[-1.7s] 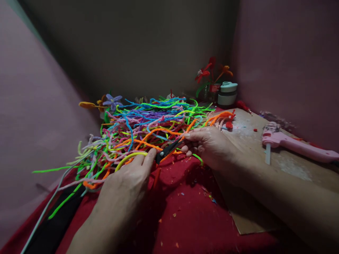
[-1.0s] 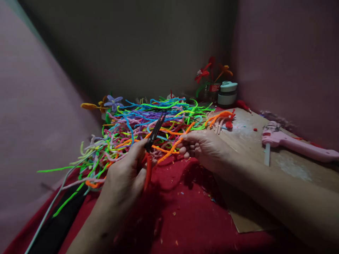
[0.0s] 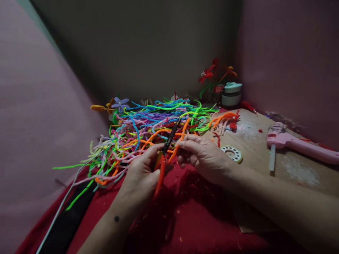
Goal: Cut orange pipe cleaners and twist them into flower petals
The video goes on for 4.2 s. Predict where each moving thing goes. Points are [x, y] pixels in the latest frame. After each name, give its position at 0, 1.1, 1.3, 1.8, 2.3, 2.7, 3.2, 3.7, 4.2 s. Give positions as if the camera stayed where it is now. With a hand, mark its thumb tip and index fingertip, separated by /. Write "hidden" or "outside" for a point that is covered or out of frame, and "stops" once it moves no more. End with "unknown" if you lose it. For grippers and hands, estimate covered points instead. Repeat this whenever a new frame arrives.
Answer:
orange pipe cleaner: [180, 141] [186, 130] [186, 131] [186, 133] [186, 135] stops
left hand: [174, 165]/[172, 147] [153, 162]/[160, 146] [151, 164]/[159, 148] [152, 165]/[160, 148] [151, 164]/[159, 147] [150, 168]/[159, 149] [150, 172]/[160, 151] [156, 167]/[165, 152] [152, 171]/[163, 155]
right hand: [178, 145]/[179, 149] [187, 129]/[189, 132] [188, 129]/[190, 134] [190, 133]/[190, 135] [189, 133]/[192, 136] [189, 134]/[190, 138] [191, 136]/[191, 138] [191, 134]/[192, 134] [191, 138]/[193, 137]

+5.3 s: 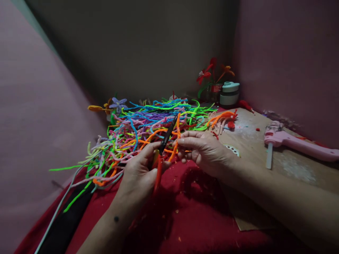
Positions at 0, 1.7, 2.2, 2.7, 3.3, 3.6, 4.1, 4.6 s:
orange pipe cleaner: [177, 141] [179, 135] [176, 148] [175, 147] [178, 134] [180, 133] [183, 133] [183, 133]
right hand: [178, 142]/[182, 142] [188, 127]/[192, 128] [177, 146]/[178, 150] [178, 146]/[178, 148] [185, 133]/[183, 135] [185, 133]/[184, 134] [186, 134]/[187, 135] [185, 134]/[188, 136]

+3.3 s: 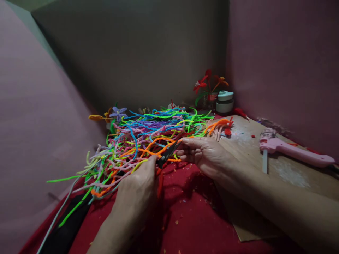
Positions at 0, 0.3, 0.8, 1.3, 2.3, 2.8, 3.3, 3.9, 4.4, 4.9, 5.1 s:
pliers with red and yellow handles: [160, 162] [160, 160] [161, 161] [161, 161] [160, 164] [162, 165] [163, 167] [164, 169] [155, 157] [162, 160] [157, 161]
orange pipe cleaner: [177, 143] [179, 142] [182, 142] [182, 142] [182, 140] [183, 142] [185, 143] [183, 143] [174, 153] [177, 157] [178, 160]
left hand: [152, 172]/[157, 161] [152, 171]/[156, 159] [152, 178]/[154, 160] [151, 176]/[154, 157] [151, 174]/[158, 161] [156, 172]/[162, 161] [153, 176]/[162, 163] [160, 176]/[168, 169] [172, 172]/[167, 157] [176, 176]/[174, 158] [173, 174]/[172, 159]
right hand: [184, 142]/[182, 143] [184, 142]/[183, 143] [184, 142]/[185, 144] [183, 142]/[186, 145] [183, 140]/[184, 143] [185, 143]/[187, 144] [186, 144]/[190, 147] [185, 144]/[187, 145] [178, 148]/[180, 149] [180, 141]/[184, 145] [186, 134]/[193, 133]

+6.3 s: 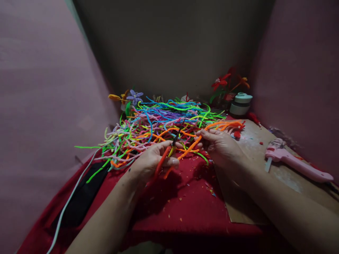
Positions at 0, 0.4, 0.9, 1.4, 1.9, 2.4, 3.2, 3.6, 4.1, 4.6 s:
pliers with red and yellow handles: [172, 147] [172, 146] [174, 146] [172, 152] [172, 161] [172, 161] [172, 161] [172, 161] [172, 161] hidden
orange pipe cleaner: [195, 144] [194, 141] [201, 120] [219, 103] [174, 141] [170, 120] [187, 143] [185, 147] [180, 140] [175, 135]
left hand: [180, 161]/[181, 148] [181, 160]/[182, 145] [181, 161]/[182, 146] [172, 161]/[175, 153] [170, 134]/[173, 130] [158, 122]/[157, 121] [191, 146]/[189, 146] [187, 151]/[186, 151] [185, 145]/[185, 145] [184, 141]/[185, 142]
right hand: [199, 131]/[199, 134] [184, 152]/[185, 154] [185, 148]/[185, 154] [210, 121]/[208, 130] [183, 158]/[187, 166] [190, 143]/[180, 136] [189, 151]/[192, 157] [183, 152]/[190, 160] [187, 150]/[184, 160] [185, 152]/[182, 157]

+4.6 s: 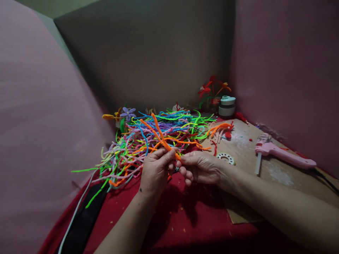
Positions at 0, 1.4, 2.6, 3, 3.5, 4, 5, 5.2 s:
pliers with red and yellow handles: hidden hidden [159, 159] [163, 159] [164, 159] [165, 160] [171, 176] [171, 176]
orange pipe cleaner: [167, 146] [175, 150] [189, 133] [183, 141] [182, 142] [182, 142] [168, 143] [169, 145]
left hand: [176, 151]/[177, 151] [177, 159]/[177, 164] [156, 164]/[162, 156] [159, 163]/[163, 152] [158, 164]/[162, 152] [159, 164]/[164, 153] [179, 146]/[177, 151] [179, 147]/[178, 151]
right hand: [179, 160]/[177, 166] [178, 156]/[182, 164] [192, 141]/[193, 143] [187, 147]/[188, 150] [187, 149]/[187, 150] [188, 149]/[189, 150] [183, 153]/[180, 161] [183, 155]/[180, 164]

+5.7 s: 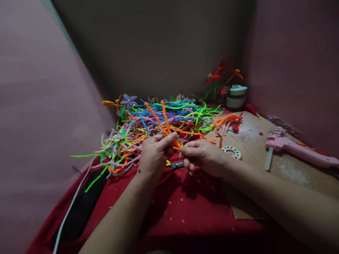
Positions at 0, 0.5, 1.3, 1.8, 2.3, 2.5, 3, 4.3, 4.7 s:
orange pipe cleaner: [170, 134] [174, 139] [176, 137] [175, 137] [179, 139] [178, 142] [176, 149] [179, 144] [177, 140]
left hand: [177, 134]/[173, 143] [179, 136]/[174, 141] [180, 138]/[179, 145] [179, 139]/[179, 144] [179, 144]/[180, 143] [179, 147]/[183, 143] [181, 157]/[180, 160] [179, 149]/[175, 155] [175, 146]/[175, 148]
right hand: [179, 149]/[180, 157] [180, 149]/[183, 156] [181, 149]/[183, 155] [182, 150]/[183, 155] [184, 150]/[187, 154] [186, 151]/[187, 154] [186, 159]/[189, 164] [183, 158]/[185, 166] [181, 150]/[181, 156]

